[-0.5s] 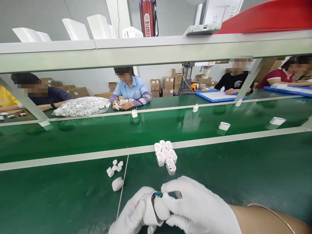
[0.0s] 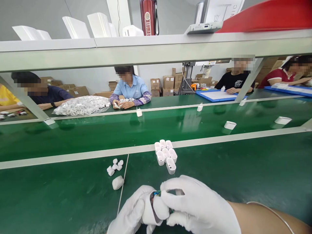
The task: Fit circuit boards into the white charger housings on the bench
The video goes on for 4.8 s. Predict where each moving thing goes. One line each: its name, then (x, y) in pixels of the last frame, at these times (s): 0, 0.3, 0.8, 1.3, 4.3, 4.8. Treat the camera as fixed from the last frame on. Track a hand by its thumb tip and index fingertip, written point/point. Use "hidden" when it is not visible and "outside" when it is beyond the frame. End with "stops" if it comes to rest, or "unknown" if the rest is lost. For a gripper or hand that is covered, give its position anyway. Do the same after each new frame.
white charger housing: (151, 210) (150, 212) (150, 212) (150, 215) (207, 136) (207, 136)
circuit board with white pad: (160, 205) (161, 208) (161, 208) (159, 219) hidden hidden
left hand: (145, 195)/(157, 206) (145, 196)/(157, 205) (147, 197)/(159, 204) (151, 203)/(162, 204) unknown
right hand: (164, 217)/(171, 218) (167, 222)/(172, 222) (165, 221)/(164, 220) (156, 208)/(165, 209) (186, 142)/(187, 142) (184, 144)/(187, 143)

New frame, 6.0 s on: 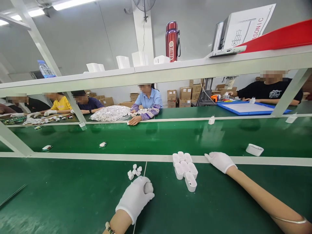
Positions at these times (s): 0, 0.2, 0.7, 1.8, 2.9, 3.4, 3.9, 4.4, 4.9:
left hand: (148, 195)/(149, 192) (150, 194)/(153, 186) (150, 191)/(154, 180) (149, 191)/(155, 183) (149, 185)/(153, 177) (151, 187)/(155, 181) (169, 211)/(172, 191) (167, 214)/(171, 188) (166, 213)/(171, 187)
right hand: (205, 158)/(211, 160) (205, 158)/(211, 160) (206, 159)/(210, 160) (205, 158)/(211, 161) (206, 159)/(210, 159) (206, 159)/(211, 160) (206, 159)/(211, 160) (206, 159)/(211, 160) (206, 156)/(207, 154)

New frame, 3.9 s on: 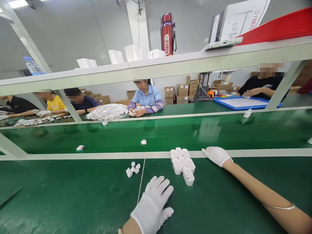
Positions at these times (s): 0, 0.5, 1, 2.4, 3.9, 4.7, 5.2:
white charger housing: (188, 177) (188, 177) (188, 177) (188, 177) (186, 186) (170, 195) (171, 198)
circuit board with white pad: (144, 142) (144, 142) (144, 142) (144, 142) (189, 124) (176, 191) (177, 195)
left hand: (167, 206)/(170, 186) (165, 208)/(169, 183) (165, 207)/(170, 182) (163, 194)/(165, 174) (188, 192)/(191, 191) (172, 200)/(170, 181) (168, 206)/(168, 182)
right hand: (203, 153)/(208, 155) (203, 154)/(208, 155) (203, 151)/(204, 149) (186, 139)/(187, 139) (183, 129)/(182, 120) (182, 204)/(177, 184) (184, 201)/(186, 204)

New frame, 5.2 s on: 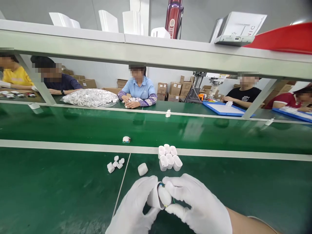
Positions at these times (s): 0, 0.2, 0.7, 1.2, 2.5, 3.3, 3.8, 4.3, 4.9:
white charger housing: (155, 196) (154, 196) (159, 205) (166, 215) (172, 225) (208, 140) (225, 144) stops
circuit board with white pad: (164, 196) (163, 195) (158, 201) (153, 216) (156, 222) hidden hidden hidden hidden
white charger housing: (163, 163) (163, 163) (163, 163) (163, 163) (163, 163) (163, 163) (159, 175) (149, 196) (143, 200)
circuit board with white pad: (127, 139) (127, 139) (127, 139) (127, 139) (127, 139) (127, 139) (200, 142) (195, 143) (150, 208)
left hand: (150, 204)/(154, 180) (151, 202)/(155, 180) (157, 207)/(161, 181) (167, 220)/(165, 210) (177, 232)/(172, 223) (156, 187)/(161, 168) (160, 179)/(165, 174) (157, 195)/(151, 184) (143, 194)/(141, 172)
right hand: (169, 202)/(172, 206) (167, 204)/(166, 204) (165, 197)/(156, 194) (163, 203)/(163, 209) (160, 203)/(166, 204) (186, 135)/(188, 136) (176, 141)/(176, 138) (178, 137)/(178, 137) (153, 226)/(153, 194)

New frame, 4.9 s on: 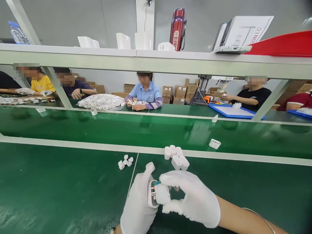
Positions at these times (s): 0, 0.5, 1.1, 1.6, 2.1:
white charger housing: (152, 194) (155, 197) (156, 199) (162, 215) (163, 221)
circuit board with white pad: (160, 193) (162, 196) (160, 199) (165, 213) (167, 220)
left hand: (151, 188)/(150, 168) (153, 188)/(151, 167) (153, 190)/(149, 169) (174, 214)/(172, 195) outside/(169, 197)
right hand: (162, 213)/(161, 185) (163, 215)/(171, 208) (153, 218)/(155, 201) (162, 213)/(159, 204) (166, 213)/(169, 218)

